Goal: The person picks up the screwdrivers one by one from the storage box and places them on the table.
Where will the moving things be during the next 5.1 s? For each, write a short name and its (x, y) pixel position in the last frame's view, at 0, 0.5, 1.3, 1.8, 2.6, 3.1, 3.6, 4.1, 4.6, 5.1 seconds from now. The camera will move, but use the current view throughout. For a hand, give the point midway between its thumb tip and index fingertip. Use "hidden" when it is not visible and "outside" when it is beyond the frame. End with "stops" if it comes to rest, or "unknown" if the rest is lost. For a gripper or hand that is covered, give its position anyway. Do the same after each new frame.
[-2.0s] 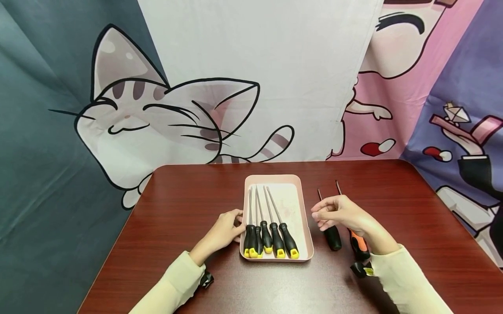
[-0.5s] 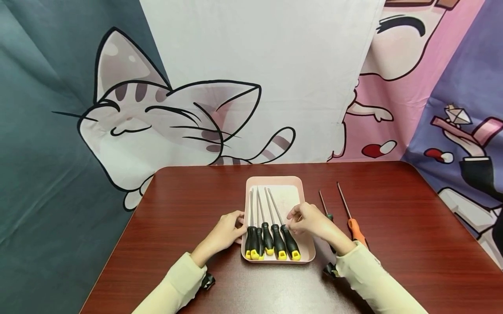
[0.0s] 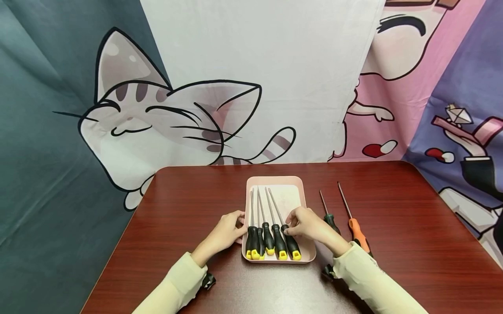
black and yellow screwdriver: (286, 231) (286, 231) (286, 231) (287, 231) (285, 229) (286, 228) (287, 225) (292, 222) (299, 218) (304, 216)
right hand: (286, 230) (285, 233) (287, 236) (289, 236) (286, 234) (286, 233) (287, 229) (292, 226) (301, 223) (306, 222)

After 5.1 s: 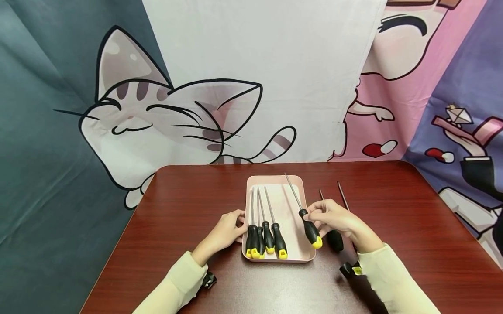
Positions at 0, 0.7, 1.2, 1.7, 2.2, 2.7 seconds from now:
black and yellow screwdriver: (304, 215) (316, 214) (328, 213) (340, 212) (352, 213) (362, 213)
right hand: (306, 221) (319, 219) (330, 219) (343, 217) (354, 219) (366, 217)

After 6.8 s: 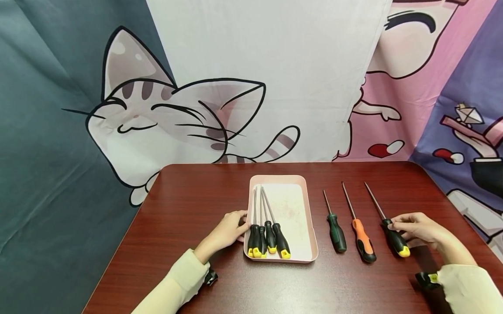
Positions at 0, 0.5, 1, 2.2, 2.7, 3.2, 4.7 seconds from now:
right hand: (391, 228) (391, 225) (391, 227) (391, 222) (386, 221) (373, 218) (321, 213)

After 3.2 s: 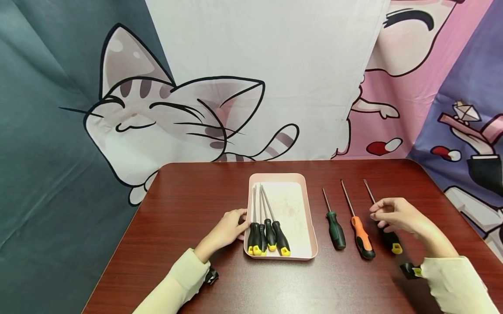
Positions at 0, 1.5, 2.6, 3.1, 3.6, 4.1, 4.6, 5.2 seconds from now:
right hand: (372, 216) (321, 211) (291, 220) (284, 227) (279, 231) stops

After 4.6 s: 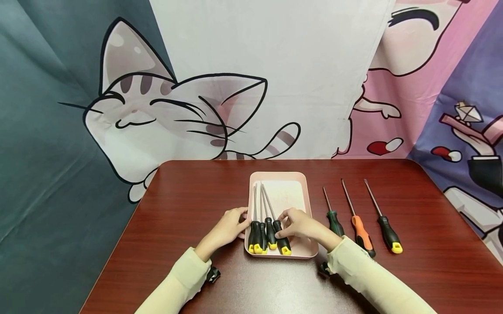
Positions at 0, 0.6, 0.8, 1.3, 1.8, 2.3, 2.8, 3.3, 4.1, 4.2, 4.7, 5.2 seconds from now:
black and yellow screwdriver: (277, 225) (278, 226) (278, 225) (279, 225) (278, 223) (280, 220) (282, 218) (285, 216) (286, 215) (286, 215) (288, 212) (294, 210)
right hand: (277, 231) (278, 233) (279, 234) (280, 233) (280, 230) (282, 228) (285, 225) (287, 221) (289, 223) (289, 222) (291, 221) (297, 219)

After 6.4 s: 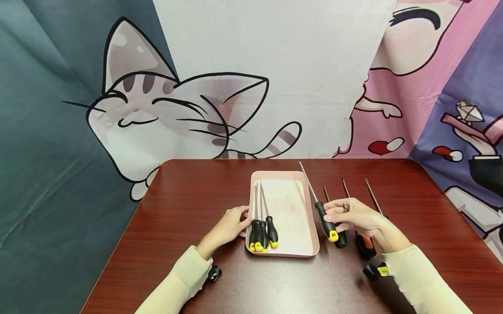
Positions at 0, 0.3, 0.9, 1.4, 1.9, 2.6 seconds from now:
black and yellow screwdriver: (321, 208) (329, 208) (343, 210) (355, 210) (367, 209) (379, 210)
right hand: (325, 214) (333, 214) (348, 216) (360, 217) (375, 216) (387, 217)

